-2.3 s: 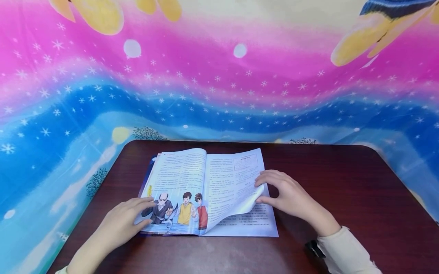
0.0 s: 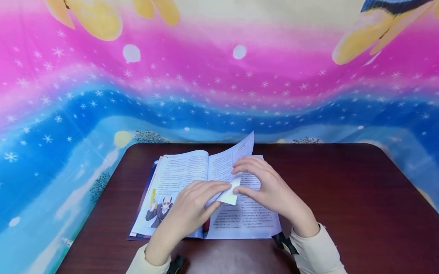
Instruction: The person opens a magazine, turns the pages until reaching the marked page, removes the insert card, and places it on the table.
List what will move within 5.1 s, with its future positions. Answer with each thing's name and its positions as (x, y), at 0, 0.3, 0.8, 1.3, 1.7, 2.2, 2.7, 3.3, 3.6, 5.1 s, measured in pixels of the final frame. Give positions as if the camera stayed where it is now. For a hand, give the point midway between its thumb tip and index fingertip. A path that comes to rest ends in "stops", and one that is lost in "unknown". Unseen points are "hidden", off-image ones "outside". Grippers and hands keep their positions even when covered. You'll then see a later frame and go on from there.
left hand: (230, 196) (222, 190) (204, 187) (176, 190) (158, 190) (149, 206) (148, 218) (147, 223) stops
right hand: (235, 184) (238, 178) (245, 176) (258, 183) (268, 192) (275, 203) (275, 215) (277, 222) (276, 223) (273, 216)

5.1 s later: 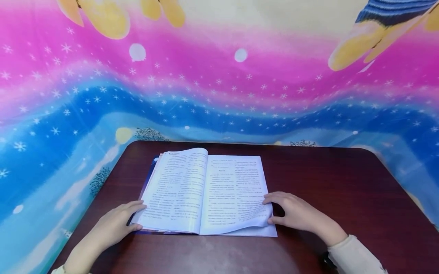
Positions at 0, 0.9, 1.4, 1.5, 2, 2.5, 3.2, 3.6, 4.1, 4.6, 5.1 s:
left hand: (145, 219) (142, 223) (167, 199) (169, 196) (195, 185) (224, 189) (234, 193) (233, 192) (225, 189) (213, 184) (197, 187)
right hand: (268, 214) (260, 196) (252, 188) (250, 186) (243, 181) (242, 182) (242, 184) (241, 184) (241, 180) (255, 176) (252, 188)

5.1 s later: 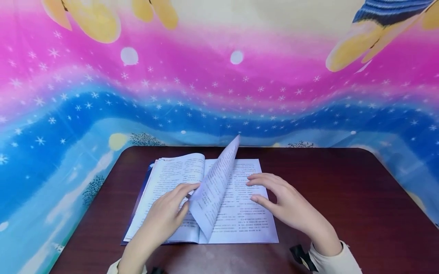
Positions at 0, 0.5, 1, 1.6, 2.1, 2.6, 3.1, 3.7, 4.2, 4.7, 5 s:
left hand: (195, 194) (163, 197) (142, 203) (137, 222) (141, 228) (146, 219) (144, 225) (143, 225) (161, 216) (205, 212) (224, 209)
right hand: (251, 193) (258, 205) (273, 210) (274, 219) (271, 223) (271, 223) (268, 216) (264, 210) (260, 203) (257, 200) (255, 198)

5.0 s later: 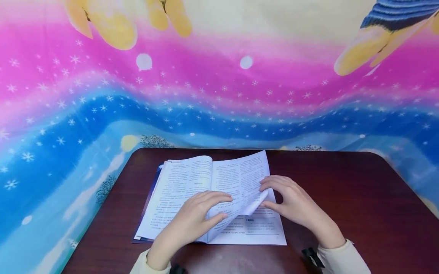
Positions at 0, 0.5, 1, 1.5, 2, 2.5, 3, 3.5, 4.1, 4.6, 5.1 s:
left hand: (233, 209) (248, 209) (250, 210) (240, 200) (205, 191) (174, 196) (155, 208) (154, 220) (155, 224) stops
right hand: (263, 199) (260, 197) (258, 199) (263, 190) (270, 193) (279, 206) (285, 215) (287, 217) (283, 222) (280, 228) (280, 228)

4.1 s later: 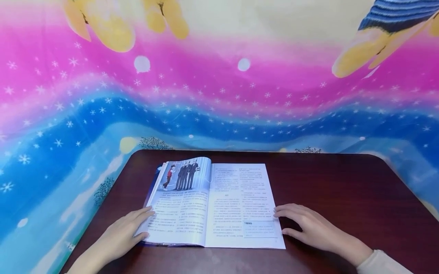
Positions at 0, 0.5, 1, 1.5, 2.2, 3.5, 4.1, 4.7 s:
left hand: (153, 226) (153, 226) (151, 228) (149, 230) (158, 220) (240, 203) (236, 203) (201, 199)
right hand: (281, 225) (279, 231) (278, 231) (274, 220) (262, 205) (243, 192) (243, 192) (253, 202)

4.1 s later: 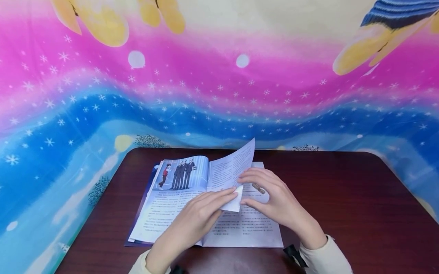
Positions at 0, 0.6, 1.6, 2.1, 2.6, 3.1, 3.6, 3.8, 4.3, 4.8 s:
left hand: (234, 203) (198, 199) (151, 216) (146, 224) (147, 228) stops
right hand: (241, 192) (252, 202) (273, 218) (278, 221) (278, 226) (277, 228) (276, 227) (275, 225) (272, 215) (269, 209)

